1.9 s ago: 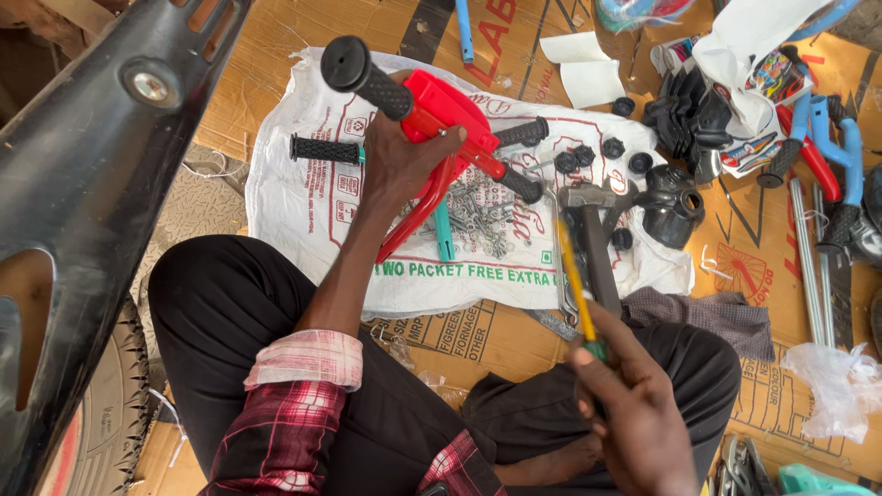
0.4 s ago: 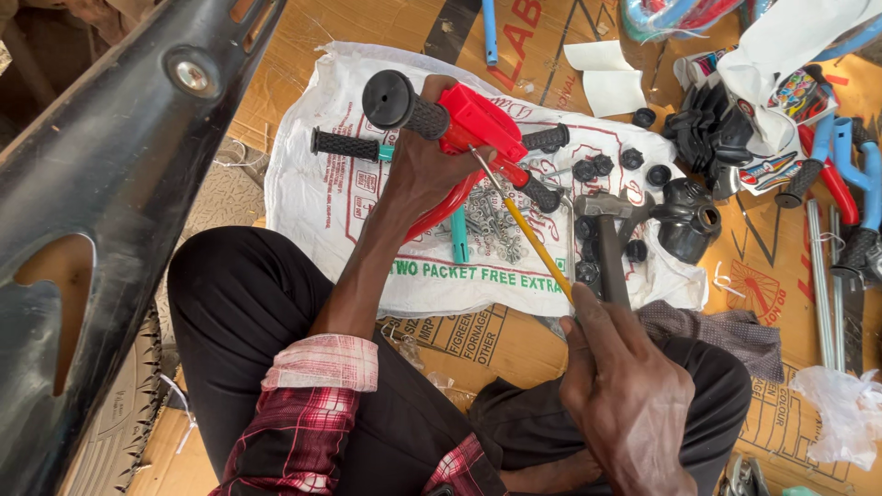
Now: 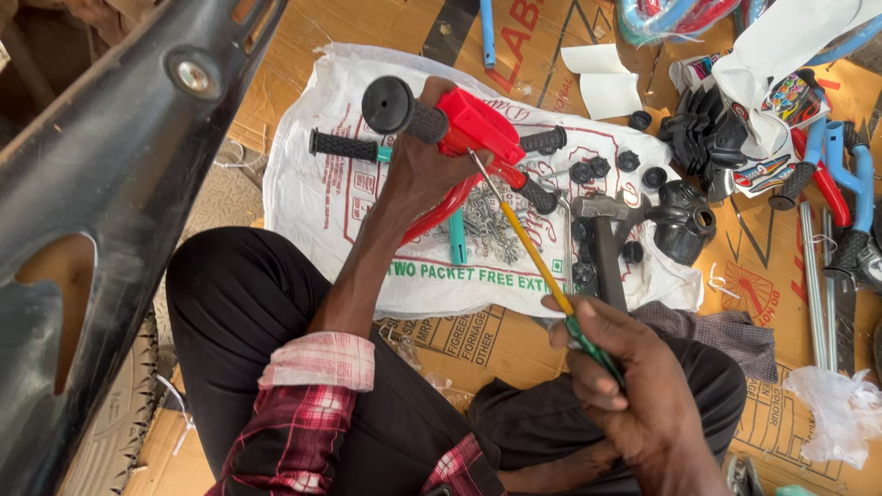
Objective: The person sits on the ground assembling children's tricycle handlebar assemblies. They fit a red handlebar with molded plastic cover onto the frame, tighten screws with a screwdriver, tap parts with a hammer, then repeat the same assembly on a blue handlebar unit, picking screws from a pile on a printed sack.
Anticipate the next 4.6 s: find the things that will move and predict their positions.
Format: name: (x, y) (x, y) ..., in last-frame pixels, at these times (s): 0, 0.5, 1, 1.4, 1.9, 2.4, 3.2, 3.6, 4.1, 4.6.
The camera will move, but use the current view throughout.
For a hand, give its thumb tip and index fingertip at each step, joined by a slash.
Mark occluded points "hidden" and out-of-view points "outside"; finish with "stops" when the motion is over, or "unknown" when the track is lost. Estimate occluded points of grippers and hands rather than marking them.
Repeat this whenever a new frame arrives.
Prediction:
red handlebar with plastic cover: (475, 130) (477, 129) (473, 128) (473, 130) (472, 129) (468, 124) (466, 123) (453, 122) (446, 123) (458, 158)
yellow screwdriver with green handle: (562, 300) (561, 286) (568, 273) (577, 276) (564, 265) (584, 255) (569, 226) (566, 209) (570, 176) hidden
left hand: (487, 156)/(460, 101) (487, 155)/(463, 107) (487, 153)/(458, 102) (486, 150)/(456, 100) (486, 149)/(453, 101) (486, 146)/(455, 100) (485, 151)/(452, 108) (469, 137)/(452, 118) (458, 133)/(442, 112) (449, 143)/(437, 138)
right hand: (580, 313)/(556, 326) (576, 315)/(577, 295) (579, 308)/(588, 279) (606, 284)/(580, 286) (581, 303)/(593, 273) (603, 284)/(614, 270) (598, 277)/(612, 248) (592, 210)/(576, 216) (595, 194)/(594, 180) (595, 207)/(593, 180)

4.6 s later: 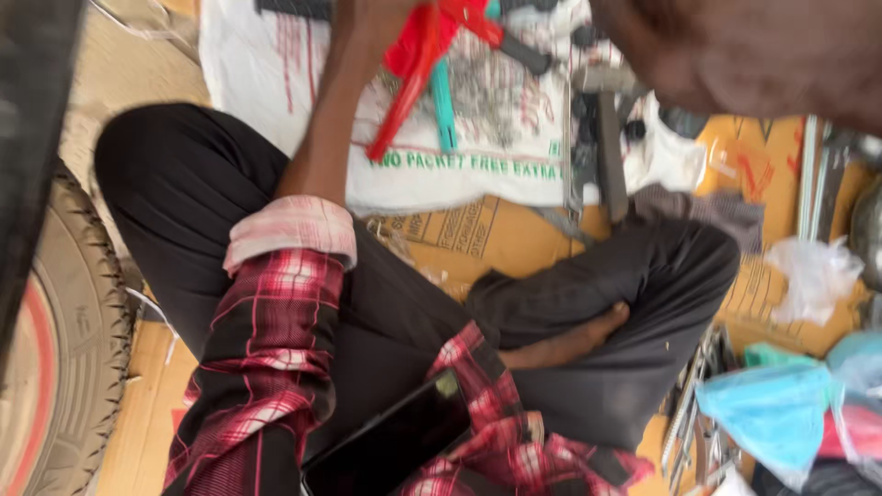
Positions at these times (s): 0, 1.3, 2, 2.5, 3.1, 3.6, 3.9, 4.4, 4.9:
red handlebar with plastic cover: (438, 19) outside outside outside outside outside outside outside outside
yellow screwdriver with green handle: hidden outside outside outside outside outside outside outside (556, 4)
right hand: (615, 50)/(614, 13) (612, 31)/outside (609, 15)/outside (594, 11)/outside (593, 32)/(573, 1) outside (621, 15)/outside (603, 43)/outside (601, 33)/(587, 26)

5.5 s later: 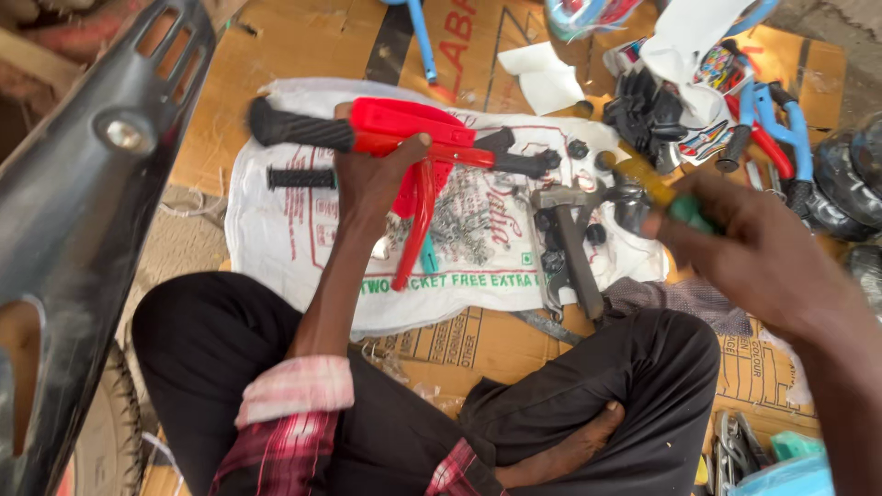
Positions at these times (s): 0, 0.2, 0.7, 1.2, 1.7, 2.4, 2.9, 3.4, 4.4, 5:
red handlebar with plastic cover: (411, 135) (435, 141) (429, 90) (417, 70) (380, 38) (424, 64) (424, 75) (419, 78) (430, 79) (417, 104)
yellow screwdriver with green handle: (656, 187) (650, 136) outside outside outside (554, 172) (509, 217) (497, 211) (503, 232) (455, 249)
left hand: (425, 141)/(385, 114) (428, 141)/(408, 118) (434, 142)/(446, 174) (441, 72)/(397, 1) outside (426, 51)/(398, 25) (416, 107)/(403, 51) (410, 105)/(396, 49) (409, 89)/(406, 46) (373, 81)/(387, 66)
right hand: (646, 230)/(661, 235) (634, 166)/(628, 149) outside outside (627, 18)/(620, 2) (545, 209)/(561, 173) (513, 253)/(519, 214) (508, 257)/(510, 215) (506, 265)/(515, 227) (463, 281)/(474, 253)

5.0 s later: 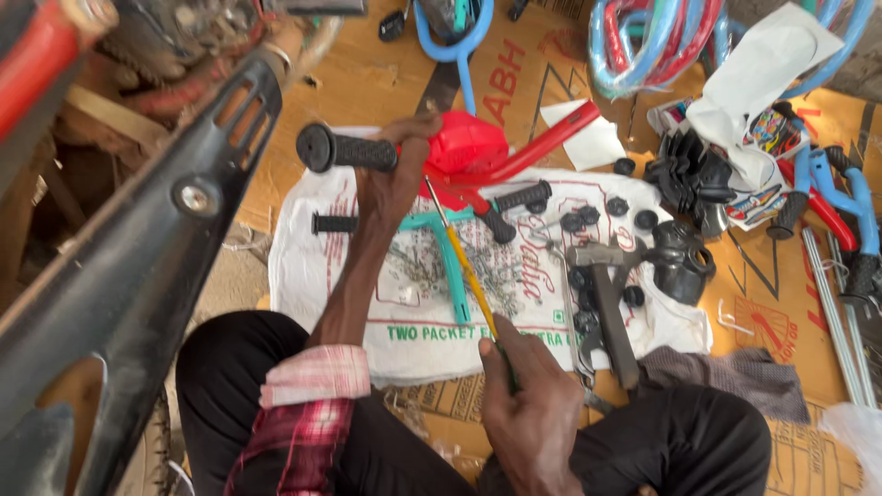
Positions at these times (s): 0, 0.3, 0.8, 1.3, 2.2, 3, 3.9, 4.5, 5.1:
red handlebar with plastic cover: (459, 163) (458, 160) (451, 161) (453, 159) (450, 164) (448, 163) (453, 164) (441, 162) (437, 165)
yellow screwdriver with green handle: (485, 309) (486, 312) (475, 306) (492, 294) (478, 297) (476, 294) (478, 311) (524, 300) (515, 295)
left hand: (419, 140)/(433, 126) (417, 144)/(433, 128) (412, 147)/(424, 129) (412, 144)/(424, 125) (406, 146)/(420, 130) (406, 145)/(420, 135) (409, 149)/(423, 138) (400, 139)/(412, 130) (392, 142)/(408, 135)
right hand: (492, 343)/(505, 314) (505, 337)/(486, 328) (480, 341)/(495, 312) (501, 335)/(512, 307) (486, 339)/(503, 307) (488, 343)/(497, 315) (495, 339)/(499, 315) (523, 334)/(536, 308) (516, 329)/(529, 299)

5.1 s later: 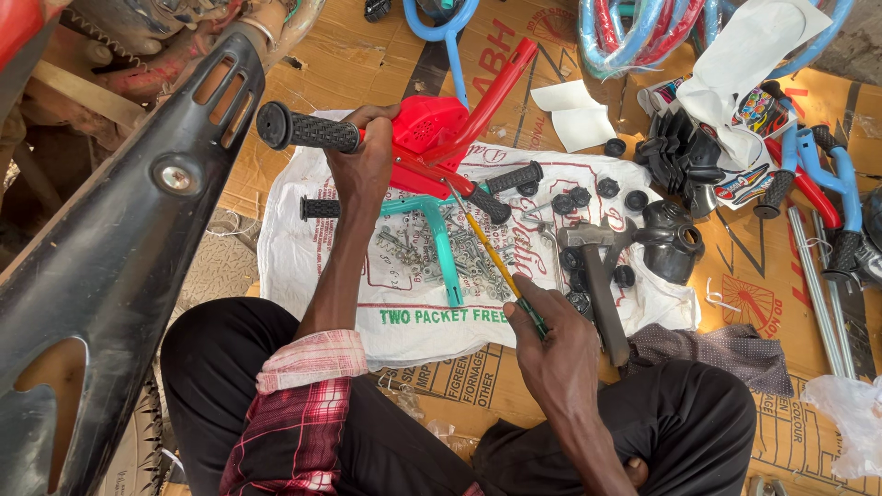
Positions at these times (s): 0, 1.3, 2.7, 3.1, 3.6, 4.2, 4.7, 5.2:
red handlebar with plastic cover: (427, 146) (420, 152) (415, 156) (419, 155) (416, 156) (415, 161) (419, 161) (410, 160)
yellow screwdriver with green handle: (507, 276) (501, 279) (503, 278) (521, 254) (512, 232) (523, 249) (512, 257) (525, 298)
left hand: (380, 123)/(397, 116) (375, 120)/(389, 113) (371, 115)/(373, 115) (372, 121)/(381, 113) (367, 129)/(380, 115) (368, 134)/(379, 117) (377, 130)/(382, 115) (364, 111)/(373, 124)
right hand: (508, 309)/(521, 279) (532, 297)/(519, 304) (531, 290)/(517, 280) (547, 273)/(538, 259) (562, 282)/(540, 239) (543, 290)/(541, 270) (528, 289)/(529, 276) (525, 332)/(537, 315)

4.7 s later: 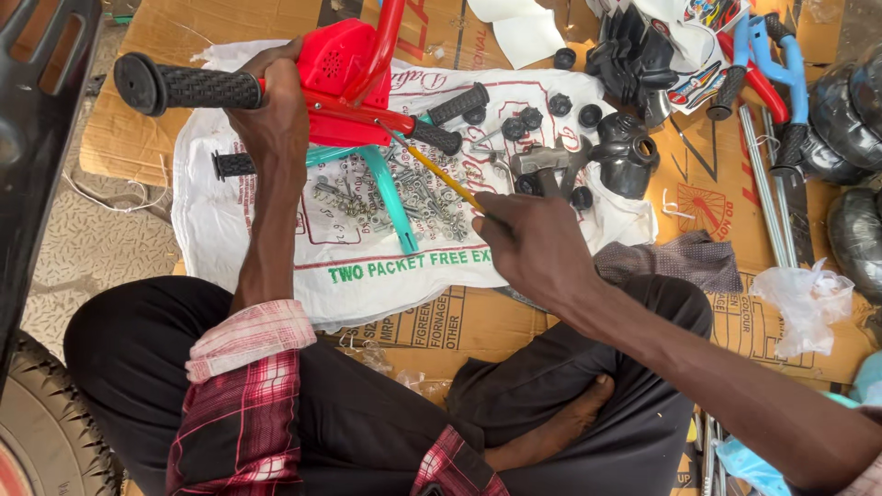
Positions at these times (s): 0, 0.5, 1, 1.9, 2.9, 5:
red handlebar with plastic cover: (345, 94) (333, 93) (418, 106) (401, 183) (658, 212) (800, 276)
yellow screwdriver with green handle: (462, 192) (482, 233) (480, 274) stops
bunch of metal rods: (766, 186) (766, 186) (766, 186) (761, 195) (693, 354) (693, 354)
left hand: (287, 59)/(290, 41) (265, 36)/(281, 53) outside/(358, 34) (308, 116)/(332, 134) (598, 132)/(603, 185) unknown
right hand: (480, 224)/(480, 210) (483, 268)/(495, 249) (545, 236)/(640, 168) (767, 253)/(784, 253) (630, 291)/(692, 222) (739, 232)/(758, 233)

